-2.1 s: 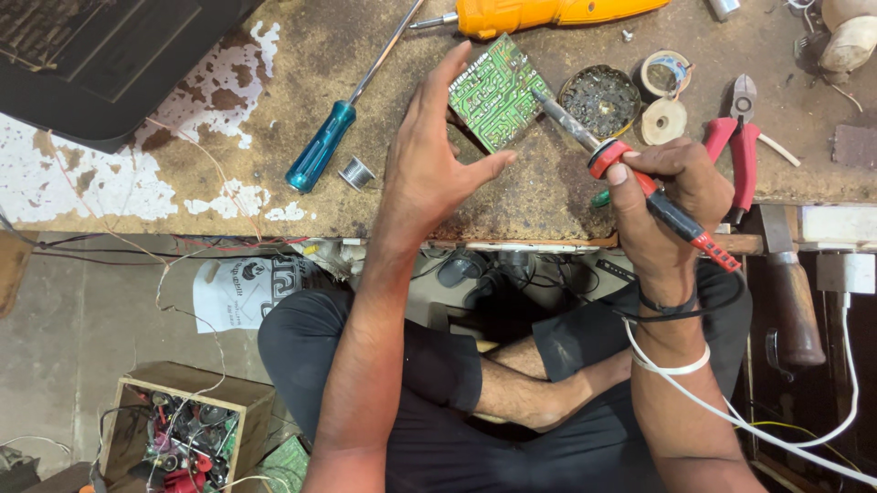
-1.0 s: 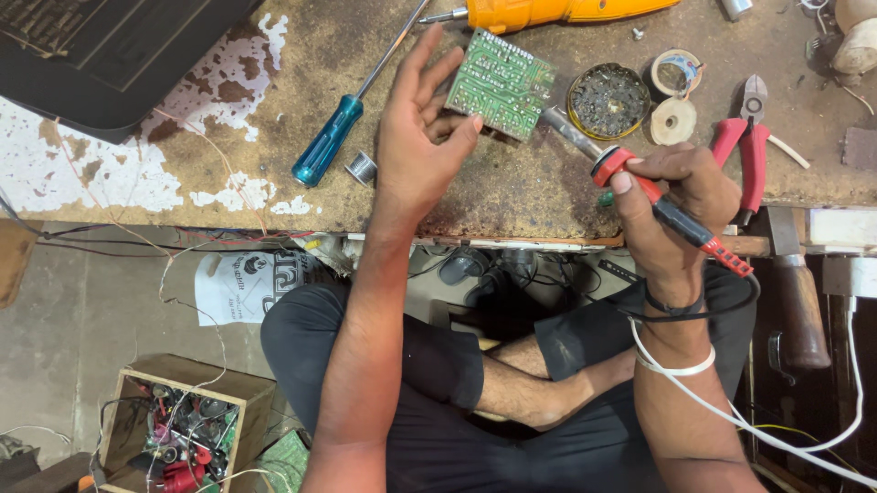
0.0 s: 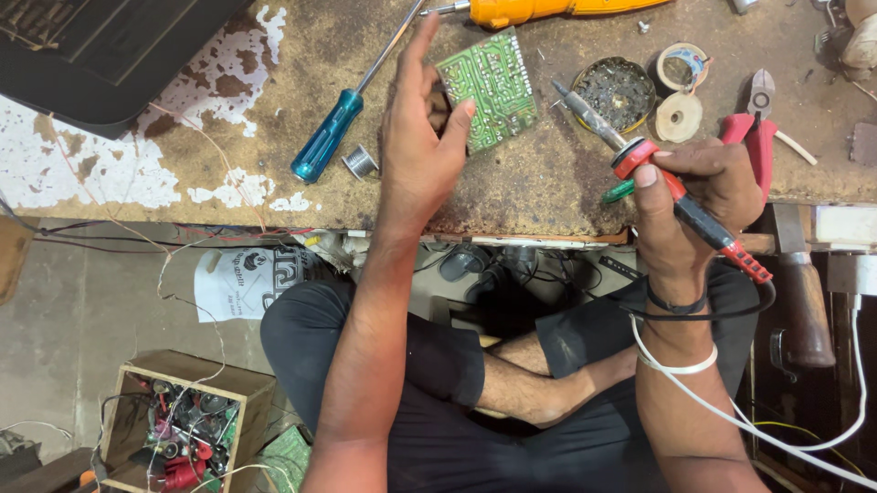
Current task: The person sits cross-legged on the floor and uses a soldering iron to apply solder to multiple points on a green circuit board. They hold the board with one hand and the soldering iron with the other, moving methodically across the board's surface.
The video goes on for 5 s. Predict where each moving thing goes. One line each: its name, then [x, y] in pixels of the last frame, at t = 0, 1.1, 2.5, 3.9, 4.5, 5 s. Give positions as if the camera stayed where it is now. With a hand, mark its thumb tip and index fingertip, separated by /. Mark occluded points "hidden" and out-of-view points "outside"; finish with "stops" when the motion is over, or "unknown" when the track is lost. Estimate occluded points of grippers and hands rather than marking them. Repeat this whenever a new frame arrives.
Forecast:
red and black soldering iron: [658, 178] [625, 174] [624, 174] [623, 176] [627, 178] [727, 149]
left hand: [473, 102]/[434, 20] [468, 96]/[455, 31] [471, 99]/[459, 42] [473, 100]/[460, 43] [469, 102]/[459, 47] [473, 119]/[436, 24]
right hand: [644, 168]/[671, 169] [598, 179]/[625, 162] [603, 174]/[626, 167] [601, 178]/[626, 167] [607, 178]/[631, 171] [771, 158]/[753, 158]

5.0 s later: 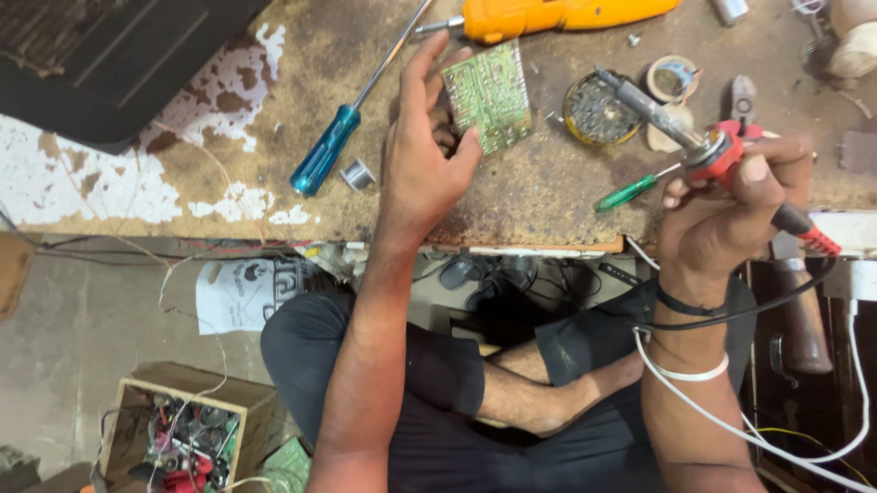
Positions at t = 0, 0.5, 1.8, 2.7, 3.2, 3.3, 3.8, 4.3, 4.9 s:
green circuit board: [488, 97] [483, 91] [496, 108] [476, 88] stops
red and black soldering iron: [718, 156] [805, 141] outside [687, 162] [677, 150] [662, 147] [628, 170] [616, 170] [616, 173]
left hand: [469, 130]/[431, 39] [471, 124]/[418, 22] [483, 142]/[451, 44] [462, 119]/[418, 21] [463, 114]/[413, 31] [465, 108]/[422, 21] [458, 110]/[415, 36] [460, 109]/[421, 38] [462, 112]/[425, 41]
right hand: [760, 165]/[743, 165] [870, 158]/[793, 177] outside [657, 143]/[688, 138] [665, 148]/[696, 144] [650, 144]/[677, 140] [606, 171]/[636, 163] [589, 168]/[620, 154] [595, 176]/[621, 164]

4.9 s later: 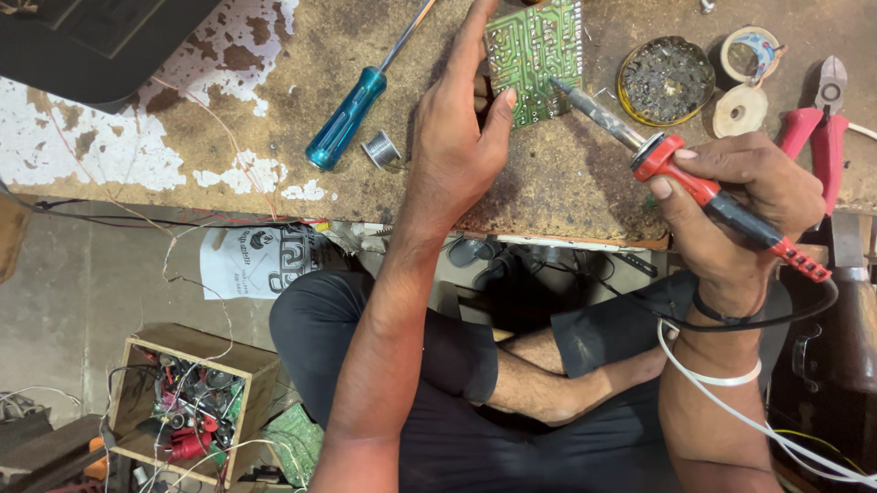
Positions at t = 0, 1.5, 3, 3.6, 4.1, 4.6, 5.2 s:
green circuit board: [534, 62] [539, 64] [548, 60] [548, 61] [546, 61] [545, 61] [555, 102]
red and black soldering iron: [687, 177] [682, 188] [694, 186] [691, 185] [678, 185] [683, 184] [702, 212]
left hand: [512, 94]/[481, 8] [514, 96]/[495, 21] [517, 95]/[514, 18] [517, 92]/[511, 18] [515, 93]/[509, 19] [517, 93]/[508, 21] [519, 130]/[523, 43]
right hand: [661, 179]/[693, 166] [655, 185]/[682, 173] [669, 180]/[698, 178] [666, 181]/[697, 175] [646, 180]/[680, 174] [657, 181]/[685, 171] [676, 207]/[709, 195]

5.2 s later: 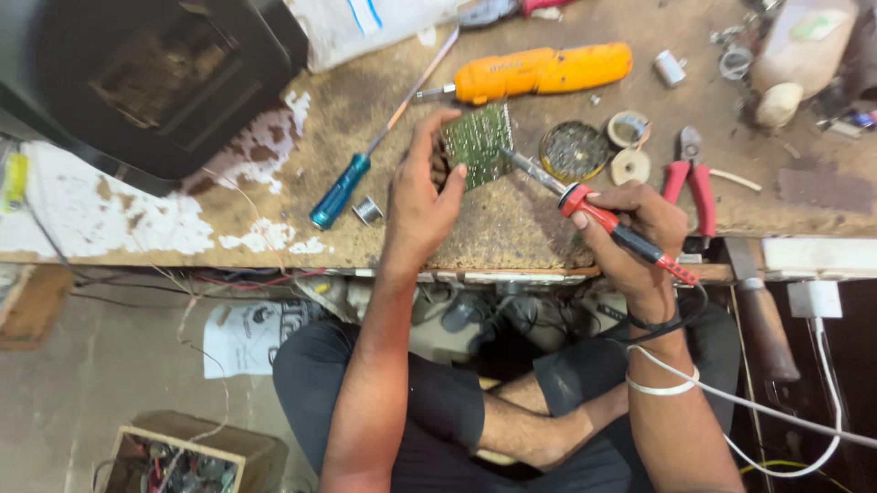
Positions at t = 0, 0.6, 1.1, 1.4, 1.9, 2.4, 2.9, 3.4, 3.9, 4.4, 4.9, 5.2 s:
green circuit board: [478, 145] [465, 243] [475, 299] [475, 274] [434, 201] [457, 160] [488, 134] [482, 129] [487, 144] [492, 150] [490, 144] [489, 139]
red and black soldering iron: [598, 215] [657, 285] [684, 349] [686, 322] [642, 258] [631, 192] [652, 189] [636, 175] [650, 190] [661, 192] [650, 175] [648, 170]
left hand: [459, 168]/[449, 108] [449, 253]/[443, 199] [458, 288]/[466, 236] [457, 263]/[467, 212] [429, 194]/[433, 146] [442, 151]/[445, 105] [475, 142]/[460, 93] [464, 135]/[456, 99] [470, 148]/[461, 108] [475, 157]/[471, 127] [475, 150]/[471, 119] [472, 146]/[468, 113]
right hand: [580, 213]/[600, 202] [637, 270]/[649, 260] [661, 326]/[672, 316] [660, 298]/[671, 285] [615, 257]/[613, 241] [618, 189]/[613, 181] [634, 184]/[646, 174] [622, 172]/[638, 161] [638, 184]/[654, 174] [666, 178]/[664, 186] [655, 162]/[655, 175] [655, 154]/[655, 175]

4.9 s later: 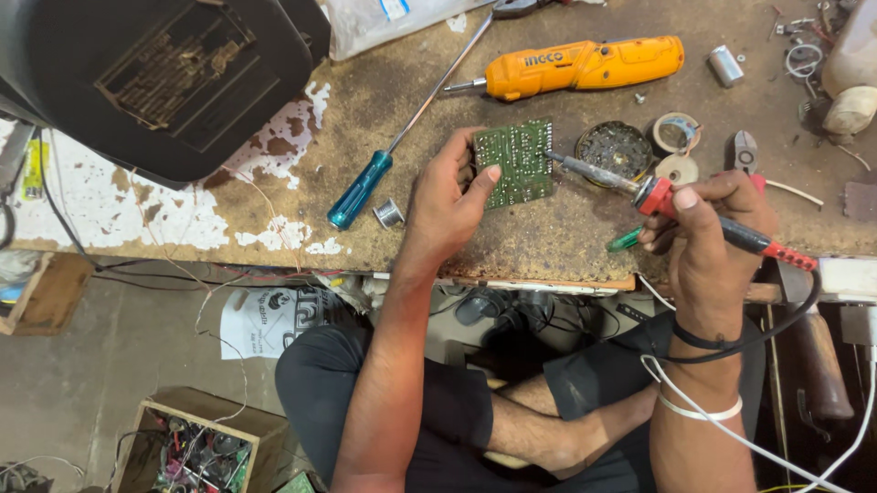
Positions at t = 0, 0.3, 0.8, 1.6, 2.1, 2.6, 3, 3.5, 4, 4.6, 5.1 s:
red and black soldering iron: [680, 207] [678, 201] [686, 192] [682, 196] [673, 193] [675, 189] [678, 187] [676, 185] [667, 186] stops
right hand: [686, 194]/[685, 206] [686, 185]/[685, 205] [700, 180]/[697, 207] [703, 184]/[701, 206] [695, 183]/[692, 204] [692, 179]/[689, 199] [697, 171]/[692, 190] [696, 168]/[689, 189] [657, 194]/[669, 181] [691, 177]/[689, 191] [685, 182]/[680, 184]

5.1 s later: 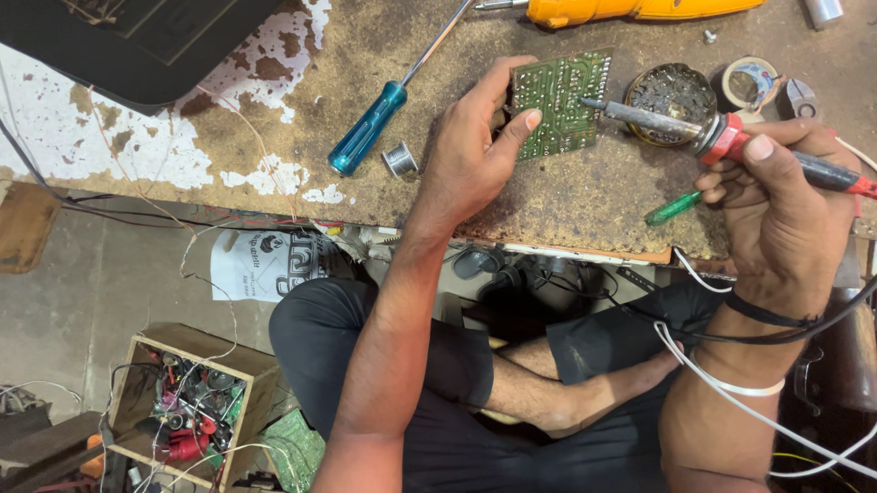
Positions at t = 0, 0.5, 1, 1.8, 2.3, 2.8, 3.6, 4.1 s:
left hand: [538, 111]/[539, 65] [540, 114]/[547, 71] [539, 119]/[547, 80] [534, 112]/[531, 67] [536, 111]/[535, 66] [535, 109]/[534, 63] [536, 120]/[533, 80] [527, 101]/[527, 89]

